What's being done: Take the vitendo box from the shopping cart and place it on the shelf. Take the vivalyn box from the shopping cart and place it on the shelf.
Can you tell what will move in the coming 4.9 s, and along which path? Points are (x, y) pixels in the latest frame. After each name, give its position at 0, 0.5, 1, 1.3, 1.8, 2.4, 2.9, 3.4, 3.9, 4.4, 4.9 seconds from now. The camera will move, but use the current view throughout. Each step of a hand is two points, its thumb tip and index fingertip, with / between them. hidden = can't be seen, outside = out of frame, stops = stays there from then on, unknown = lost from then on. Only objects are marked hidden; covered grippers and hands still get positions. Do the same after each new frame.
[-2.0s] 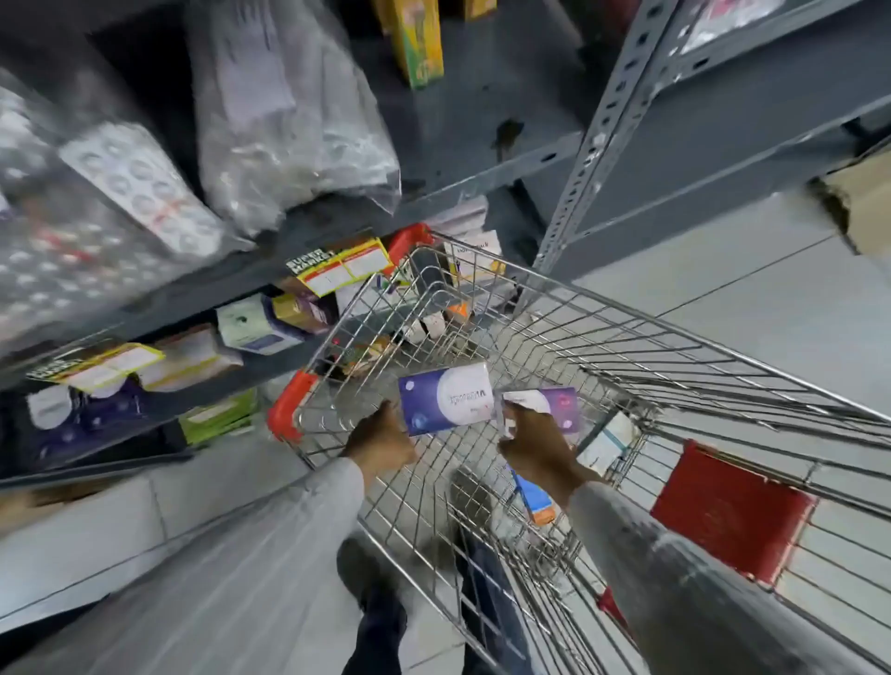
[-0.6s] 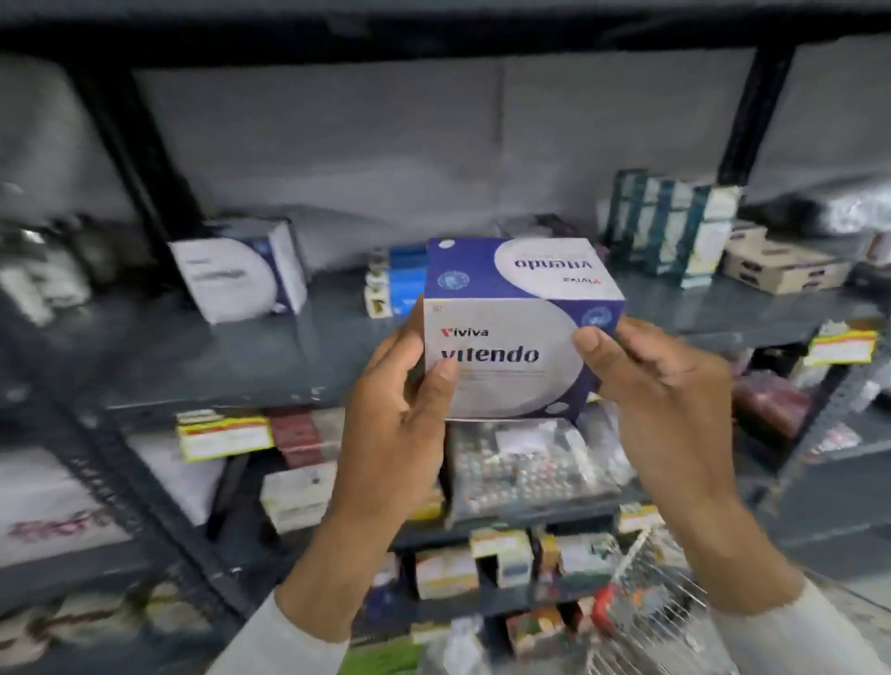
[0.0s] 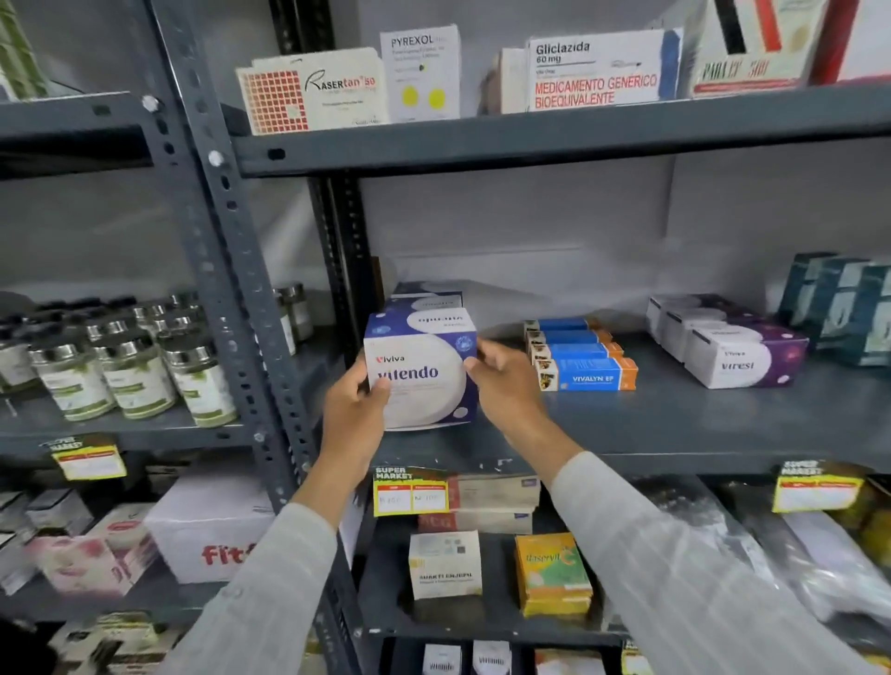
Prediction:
blue and orange vivalyn box: outside outside outside outside outside outside outside (626, 395) (602, 406) (595, 403) (595, 403)
left hand: (384, 383)/(389, 351) (388, 397)/(360, 361) (825, 614)/(822, 579) outside outside outside (846, 478)/(809, 418) (564, 428)/(533, 418) (567, 422)/(542, 405) outside/(861, 605) outside
right hand: (466, 354)/(460, 343) (481, 368)/(484, 346) (868, 590)/(860, 578) outside outside outside outside (665, 400)/(645, 365) (653, 404)/(631, 370) outside outside

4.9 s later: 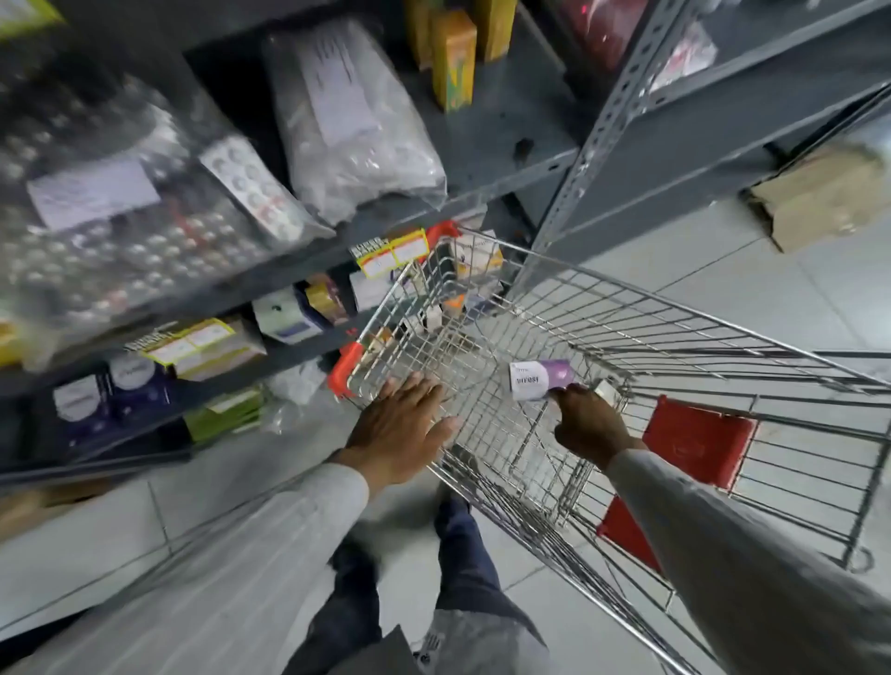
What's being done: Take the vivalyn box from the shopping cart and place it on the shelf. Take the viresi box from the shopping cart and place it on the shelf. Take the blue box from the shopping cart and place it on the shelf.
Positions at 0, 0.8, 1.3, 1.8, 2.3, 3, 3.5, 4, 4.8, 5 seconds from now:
magenta and white viresi box: (542, 379) (522, 377) (525, 192) hidden outside outside stops
tall teal-blue and white box: (607, 395) (607, 395) (607, 395) (607, 395) (607, 395) (607, 395) (593, 408) (573, 404) hidden hidden
left hand: (452, 417)/(440, 383) (451, 421)/(441, 375) (186, 201)/(98, 36) unknown
right hand: (566, 429)/(547, 396) (540, 400)/(537, 351) (526, 291)/(539, 97) unknown

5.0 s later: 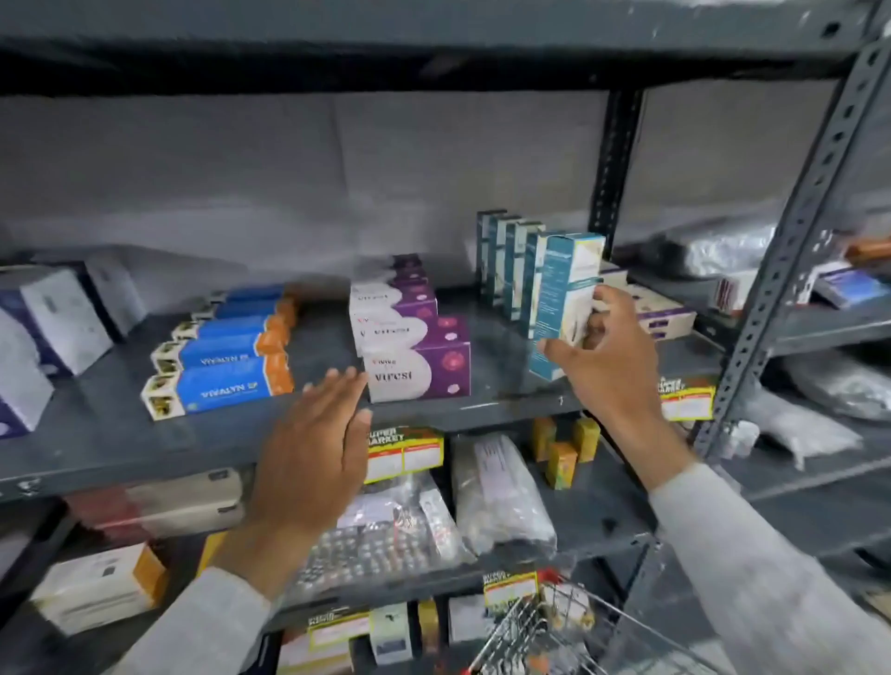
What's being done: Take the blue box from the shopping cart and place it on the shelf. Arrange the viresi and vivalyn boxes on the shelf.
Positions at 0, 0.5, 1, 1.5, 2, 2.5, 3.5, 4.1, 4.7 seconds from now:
left hand: (363, 413)/(361, 377) (347, 410)/(340, 395) (558, 366)/(543, 325) (543, 417)/(524, 385) (531, 408)/(527, 381) (535, 411)/(529, 381) (305, 424)/(294, 413) (306, 424)/(296, 411) (294, 422)/(286, 405)
right hand: (541, 343)/(583, 296) (521, 341)/(569, 297) (570, 355)/(589, 313) (529, 343)/(568, 306) (549, 344)/(591, 308) (547, 342)/(587, 307) (416, 370)/(447, 313) (408, 358)/(432, 311) (418, 359)/(442, 301)

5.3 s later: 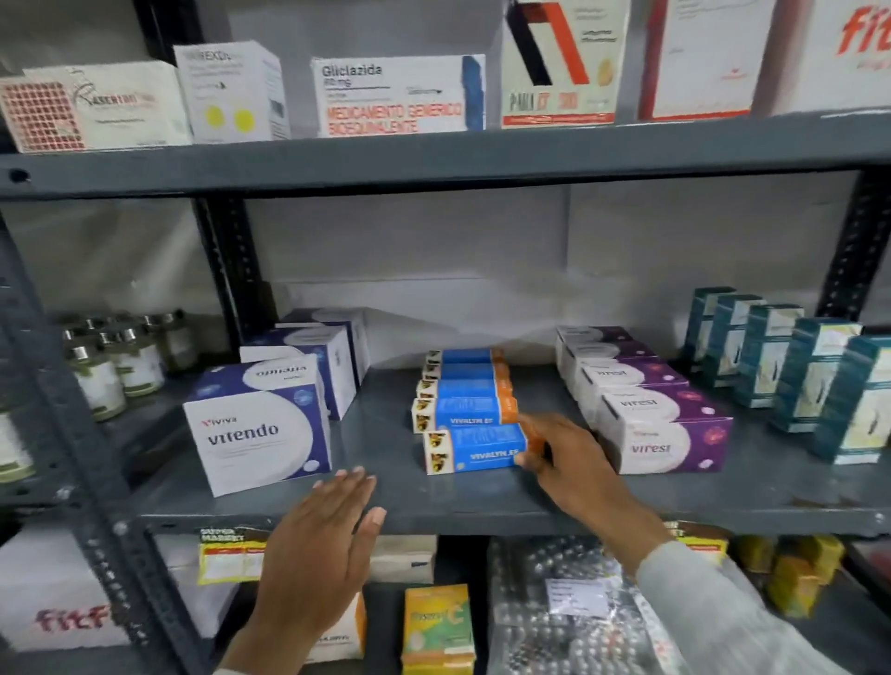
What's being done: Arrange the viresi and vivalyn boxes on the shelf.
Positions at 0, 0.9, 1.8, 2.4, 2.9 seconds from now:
blue and orange vivalyn box: (482, 448) (470, 446) (499, 444) stops
left hand: (374, 512)/(368, 484) (372, 516)/(371, 485) (186, 504)/(186, 474) (137, 407)/(220, 399) (148, 410)/(220, 398)
right hand: (519, 459)/(511, 417) (510, 454)/(500, 426) (393, 441)/(382, 413) (285, 412)/(283, 400) (269, 408)/(287, 400)

